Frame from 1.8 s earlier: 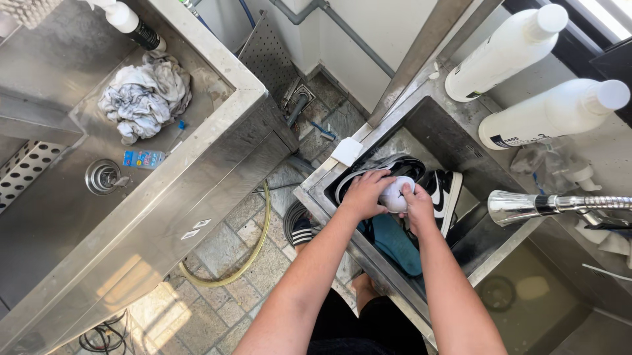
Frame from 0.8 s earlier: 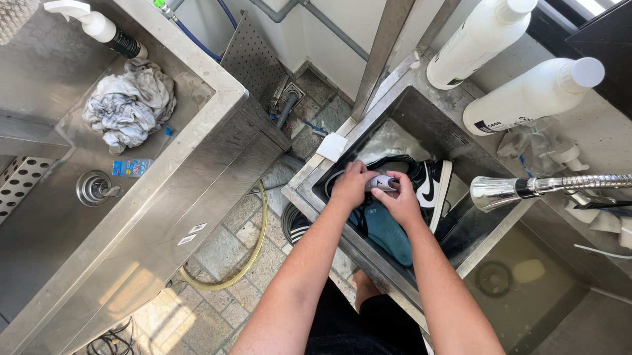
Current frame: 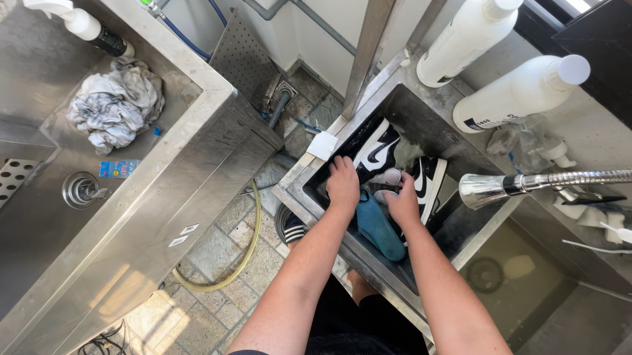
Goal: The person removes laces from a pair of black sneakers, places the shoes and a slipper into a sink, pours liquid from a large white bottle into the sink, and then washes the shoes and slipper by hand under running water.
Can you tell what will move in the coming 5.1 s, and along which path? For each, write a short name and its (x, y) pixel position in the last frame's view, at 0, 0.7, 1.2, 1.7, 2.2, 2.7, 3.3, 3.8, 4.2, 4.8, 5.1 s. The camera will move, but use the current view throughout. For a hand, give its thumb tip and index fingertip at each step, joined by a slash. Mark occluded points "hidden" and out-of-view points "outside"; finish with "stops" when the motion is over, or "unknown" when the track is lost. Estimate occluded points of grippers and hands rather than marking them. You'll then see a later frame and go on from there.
black and white sneaker: (371, 155) (373, 161) (378, 170) (402, 190) stops
white cleaning sponge: (387, 181) (386, 200) stops
chrome flexible faucet sprayer: (489, 188) (489, 188) (498, 247) outside outside stops
left hand: (351, 178)/(347, 166) (351, 183)/(354, 178) (355, 204)/(356, 190) (461, 231)/(469, 222) (533, 228)/(554, 215) (537, 288)/(559, 276) (521, 319)/(541, 298) (515, 344)/(578, 352) (513, 344)/(556, 347) (536, 290)/(522, 300) (520, 289)/(521, 288)
right hand: (385, 192)/(400, 174) (409, 203)/(408, 190) (500, 222)/(505, 215) (598, 339)/(613, 335) (553, 332)/(535, 314) (550, 329)/(541, 315) (516, 306)/(508, 299) (520, 310)/(509, 289) (517, 306)/(500, 293) (524, 313)/(519, 310) (542, 320)/(524, 303)

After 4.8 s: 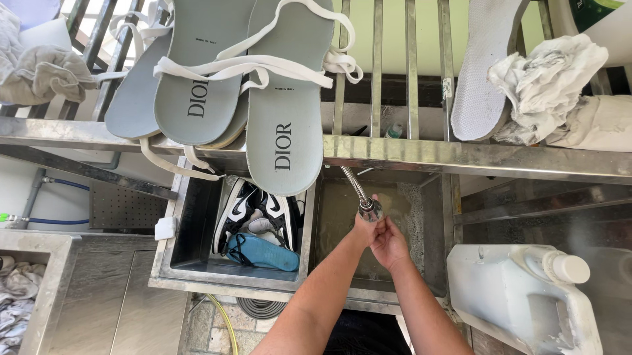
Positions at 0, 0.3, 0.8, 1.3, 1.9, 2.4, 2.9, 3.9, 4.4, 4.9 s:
left hand: (375, 197)/(375, 211) (376, 203)/(377, 202) (375, 214)/(376, 208) (348, 196)/(361, 196) (350, 187)/(370, 198) (368, 210)/(379, 204) (396, 238)/(394, 214) (377, 220)/(390, 222) (375, 212)/(385, 208) (402, 223)/(389, 197)
right hand: (390, 217)/(381, 220) (388, 214)/(368, 213) (373, 217)/(363, 214) (375, 212)/(365, 212) (378, 208)/(368, 208) (384, 209)/(368, 207) (385, 217)/(381, 206) (379, 200)/(384, 191) (378, 205)/(368, 203) (389, 216)/(379, 212)

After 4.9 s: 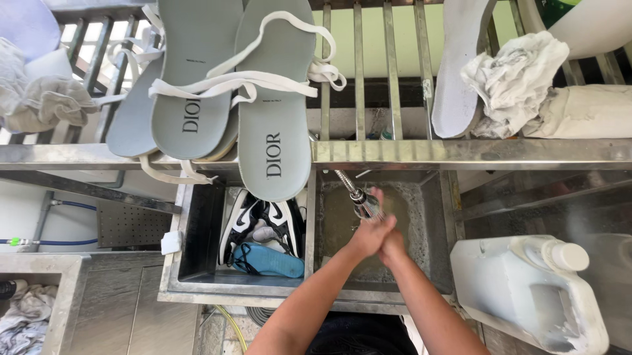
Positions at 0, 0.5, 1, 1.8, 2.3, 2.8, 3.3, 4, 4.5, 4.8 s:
left hand: (395, 221)/(382, 197) (395, 277)/(407, 236) (374, 256)/(380, 220) (351, 242)/(359, 226) (379, 220)/(376, 216) (360, 199)/(362, 203) (325, 210)/(327, 203) (360, 243)/(365, 210) (372, 247)/(391, 226) (373, 251)/(394, 231)
right hand: (383, 216)/(373, 213) (377, 215)/(366, 223) (386, 212)/(373, 213) (357, 202)/(361, 200) (388, 215)/(387, 218) (381, 214)/(371, 215) (371, 203)/(368, 206) (379, 214)/(374, 211) (389, 209)/(384, 205) (382, 215)/(380, 205)

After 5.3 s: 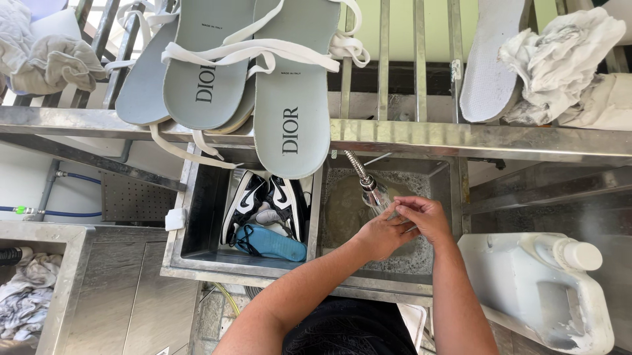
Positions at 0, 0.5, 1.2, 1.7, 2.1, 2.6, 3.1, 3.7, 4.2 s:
left hand: (391, 245)/(415, 231) (390, 244)/(397, 241) (422, 258)/(428, 215) (419, 218)/(422, 199) (430, 218)/(414, 198) (394, 197)/(385, 178) (390, 195)/(382, 173) (346, 179)/(352, 189) (348, 151)/(352, 150)
right hand: (400, 208)/(397, 199) (400, 203)/(399, 206) (410, 206)/(395, 195) (412, 209)/(391, 199) (428, 195)/(419, 181) (388, 194)/(374, 182) (390, 192)/(374, 186) (394, 187)/(392, 186) (396, 196)/(387, 196)

